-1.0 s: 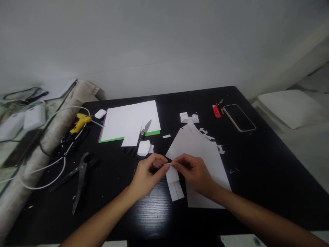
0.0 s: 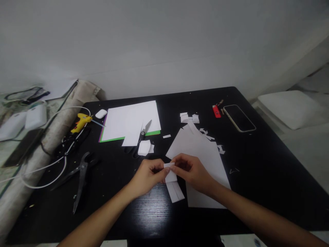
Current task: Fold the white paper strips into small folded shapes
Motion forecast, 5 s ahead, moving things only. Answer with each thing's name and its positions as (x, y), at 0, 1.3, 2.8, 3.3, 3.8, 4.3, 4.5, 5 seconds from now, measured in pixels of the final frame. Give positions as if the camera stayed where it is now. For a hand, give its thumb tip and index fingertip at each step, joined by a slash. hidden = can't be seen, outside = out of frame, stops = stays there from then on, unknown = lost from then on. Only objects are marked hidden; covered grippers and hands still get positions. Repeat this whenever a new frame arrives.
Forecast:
white paper strip: (173, 183) (170, 179) (171, 182) (169, 185) (170, 185) (169, 179) (160, 182) (166, 195)
left hand: (170, 168)/(164, 178) (168, 166)/(161, 175) (166, 163)/(164, 173) (167, 164)/(164, 174) (167, 164)/(165, 170) (165, 159)/(163, 169) (166, 158)/(166, 166) (164, 163)/(166, 165)
right hand: (170, 167)/(170, 166) (169, 168)/(170, 161) (169, 166)/(170, 171) (169, 166)/(171, 174) (169, 166)/(170, 173) (172, 167)/(167, 165) (171, 166)/(168, 164) (174, 193)/(165, 182)

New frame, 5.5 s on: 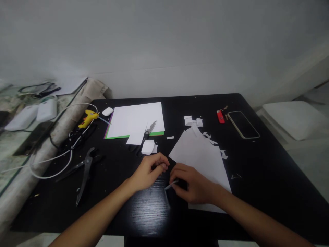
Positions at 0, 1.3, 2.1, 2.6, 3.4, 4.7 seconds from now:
white paper strip: (169, 189) (171, 163) (174, 163) (170, 166) (165, 167) (168, 168)
left hand: (165, 164)/(169, 165) (170, 168)/(170, 159) (170, 170)/(173, 160) (168, 162)/(166, 164) (169, 165)/(170, 162) (172, 175)/(174, 161)
right hand: (176, 187)/(171, 187) (178, 160)/(175, 156) (179, 161)/(176, 153) (175, 165)/(174, 162) (172, 169)/(174, 166) (175, 167)/(174, 164)

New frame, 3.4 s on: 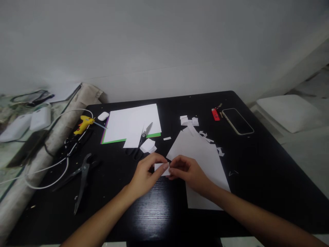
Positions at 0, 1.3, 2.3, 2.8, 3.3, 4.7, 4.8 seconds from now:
white paper strip: (162, 169) (165, 170) (165, 172) (170, 172) (172, 171) (175, 171) (175, 172)
left hand: (166, 166)/(167, 163) (169, 176)/(171, 162) (166, 170)/(169, 166) (165, 168)/(168, 164) (167, 167)/(167, 166) (172, 183)/(173, 164) (173, 183)/(173, 164)
right hand: (169, 171)/(172, 167) (172, 168)/(172, 165) (170, 171)/(173, 166) (172, 168)/(171, 163) (173, 164)/(172, 162) (171, 171)/(173, 161) (171, 170)/(174, 163)

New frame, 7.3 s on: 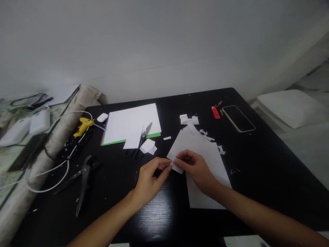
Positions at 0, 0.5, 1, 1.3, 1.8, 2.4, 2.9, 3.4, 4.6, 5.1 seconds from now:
white paper strip: (177, 166) (173, 170) (173, 171) (172, 171) (171, 171) (173, 172) (173, 171) (173, 169) (173, 170) (172, 172)
left hand: (169, 167)/(171, 163) (167, 167)/(171, 164) (167, 168)/(170, 166) (167, 166)/(170, 166) (167, 166)/(169, 165) (168, 168)/(171, 167) (169, 168)/(172, 166) (168, 166)/(170, 165) (172, 168)/(166, 176) (171, 169)/(165, 176)
right hand: (173, 161)/(177, 159) (172, 164)/(174, 162) (173, 164)/(174, 163) (172, 165)/(171, 158) (170, 169)/(170, 162) (170, 172)/(169, 164) (169, 172)/(169, 164) (168, 170)/(170, 162) (173, 162)/(173, 160) (171, 163)/(173, 168)

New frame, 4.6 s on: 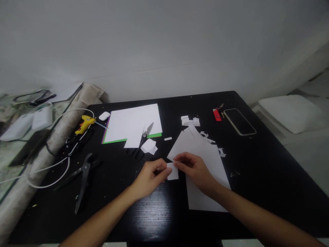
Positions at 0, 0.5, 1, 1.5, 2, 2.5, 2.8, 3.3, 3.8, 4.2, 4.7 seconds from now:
white paper strip: (173, 171) (172, 172) (171, 175) (168, 175) (169, 175) (169, 173) (169, 171) (169, 173) (170, 170) (170, 167) (169, 164)
left hand: (172, 168)/(166, 176) (171, 169)/(165, 177) (169, 167)/(166, 174) (168, 166)/(165, 173) (168, 165)/(165, 172) (166, 163)/(163, 170) (166, 162)/(164, 169) (167, 163)/(165, 169) (167, 162)/(165, 168) (166, 160)/(165, 165) (164, 157)/(165, 159)
right hand: (173, 162)/(174, 161) (172, 164)/(174, 168) (170, 167)/(173, 172) (169, 171)/(173, 176) (171, 167)/(173, 175) (169, 172)/(175, 179) (169, 169)/(174, 176) (170, 169)/(172, 173) (171, 166)/(173, 170) (173, 162)/(172, 164) (174, 165)/(167, 161)

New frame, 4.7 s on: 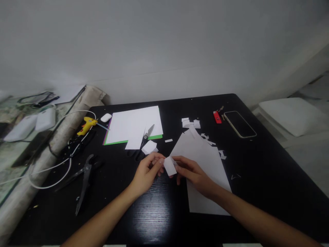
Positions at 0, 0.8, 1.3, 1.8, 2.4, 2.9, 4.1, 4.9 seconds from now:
left hand: (165, 159)/(166, 161) (168, 167)/(170, 159) (165, 162)/(165, 163) (166, 161)/(165, 162) (166, 169)/(165, 154) (163, 161)/(161, 151) (165, 161)/(162, 155) (166, 164)/(165, 154)
right hand: (175, 167)/(168, 163) (173, 168)/(168, 155) (174, 166)/(171, 162) (176, 168)/(175, 166) (176, 166)/(178, 167) (174, 176)/(176, 173) (169, 178)/(168, 174) (168, 179)/(168, 173)

